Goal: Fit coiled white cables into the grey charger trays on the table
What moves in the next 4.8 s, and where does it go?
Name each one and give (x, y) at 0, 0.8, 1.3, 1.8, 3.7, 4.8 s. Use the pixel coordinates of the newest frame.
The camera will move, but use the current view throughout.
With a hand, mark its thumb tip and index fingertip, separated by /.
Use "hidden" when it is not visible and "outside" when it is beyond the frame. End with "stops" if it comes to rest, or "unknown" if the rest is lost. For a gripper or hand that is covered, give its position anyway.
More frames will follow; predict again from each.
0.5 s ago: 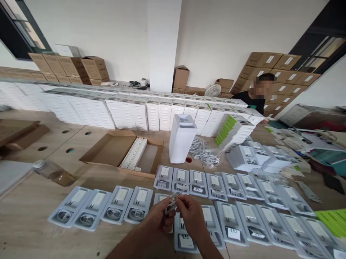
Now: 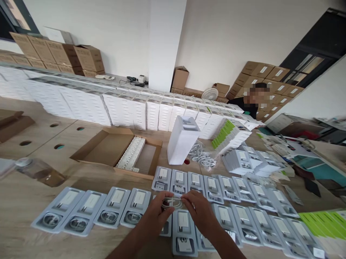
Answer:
coiled white cable: (172, 203) (170, 203) (169, 217) (160, 224) stops
left hand: (173, 207)/(172, 196) (165, 203)/(170, 200) (167, 215)/(172, 213) (150, 233)/(157, 229) unknown
right hand: (185, 198)/(181, 201) (177, 197)/(175, 203) (175, 217)/(175, 212) (167, 222)/(164, 224) (224, 171)/(221, 173) (181, 200)/(178, 203)

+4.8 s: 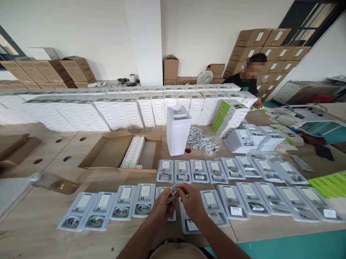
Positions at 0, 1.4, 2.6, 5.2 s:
coiled white cable: (173, 193) (170, 192) (193, 220) hidden
left hand: (170, 187)/(174, 195) (172, 197)/(174, 197) (188, 225)/(189, 226) (209, 197)/(211, 201)
right hand: (178, 187)/(176, 191) (174, 188)/(174, 193) (198, 220)/(194, 217) (214, 193)/(214, 196)

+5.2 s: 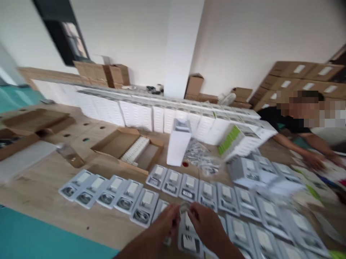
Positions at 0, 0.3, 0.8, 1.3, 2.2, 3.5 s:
coiled white cable: (184, 209) (200, 215) (204, 214) (206, 210) (205, 220) (194, 250)
left hand: (184, 213)/(186, 220) (200, 208)/(199, 217) (203, 208)/(205, 220) (207, 218)/(206, 207) (207, 220)/(209, 228) (187, 256)/(189, 258)
right hand: (191, 212)/(191, 217) (208, 208)/(207, 213) (211, 210)/(208, 214) (221, 214)/(214, 205) (212, 217)/(209, 221) (202, 258)/(197, 252)

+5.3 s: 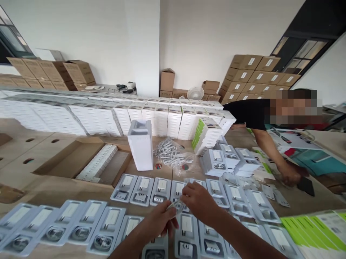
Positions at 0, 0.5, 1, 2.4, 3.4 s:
coiled white cable: (177, 205) (172, 218) (178, 219) (169, 231) outside
left hand: (178, 206)/(175, 213) (168, 213)/(168, 224) (170, 222)/(173, 227) (168, 234)/(169, 238) (188, 246)/(189, 247)
right hand: (183, 198)/(185, 202) (175, 212)/(176, 217) (183, 222)/(183, 204) (176, 232)/(180, 222) outside

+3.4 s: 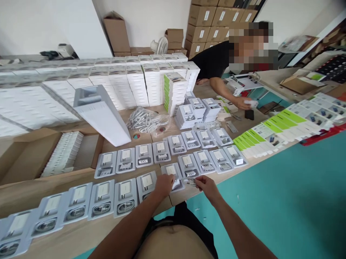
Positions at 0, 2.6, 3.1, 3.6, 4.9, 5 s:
coiled white cable: (190, 182) (171, 185) stops
coiled white cable: hidden (172, 131) (162, 164) (170, 168) (170, 163) (168, 164)
left hand: (173, 181)/(173, 182) (163, 188)/(164, 188) (162, 173)/(166, 176) (171, 170)/(170, 172) (168, 168)/(169, 163) (167, 168)/(167, 161)
right hand: (195, 180)/(195, 180) (177, 130)/(176, 132) (169, 162)/(169, 151) (176, 159)/(170, 160) (179, 158)/(172, 149) (176, 158)/(170, 157)

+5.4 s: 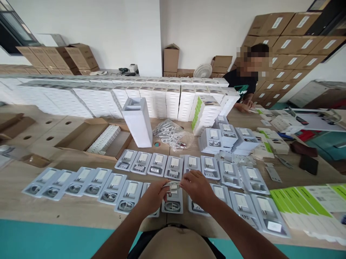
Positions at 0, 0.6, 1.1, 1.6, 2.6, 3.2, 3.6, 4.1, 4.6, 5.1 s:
coiled white cable: (173, 186) (174, 184) (173, 186) (177, 200) (173, 174) (172, 174) (172, 174) hidden hidden hidden
coiled white cable: hidden hidden hidden hidden hidden hidden (189, 146) (183, 166) (177, 172) (176, 174)
left hand: (170, 186)/(174, 189) (173, 185)/(177, 184) (173, 187)/(177, 186) (173, 199)/(177, 194) (172, 182)/(174, 174) unknown
right hand: (181, 184)/(182, 186) (180, 176)/(180, 183) (180, 183)/(178, 182) (183, 198)/(181, 196) (174, 177)/(174, 178) (182, 145)/(182, 145) (196, 143)/(195, 145) (191, 160)/(189, 161) (186, 169)/(186, 171) (179, 169)/(179, 174)

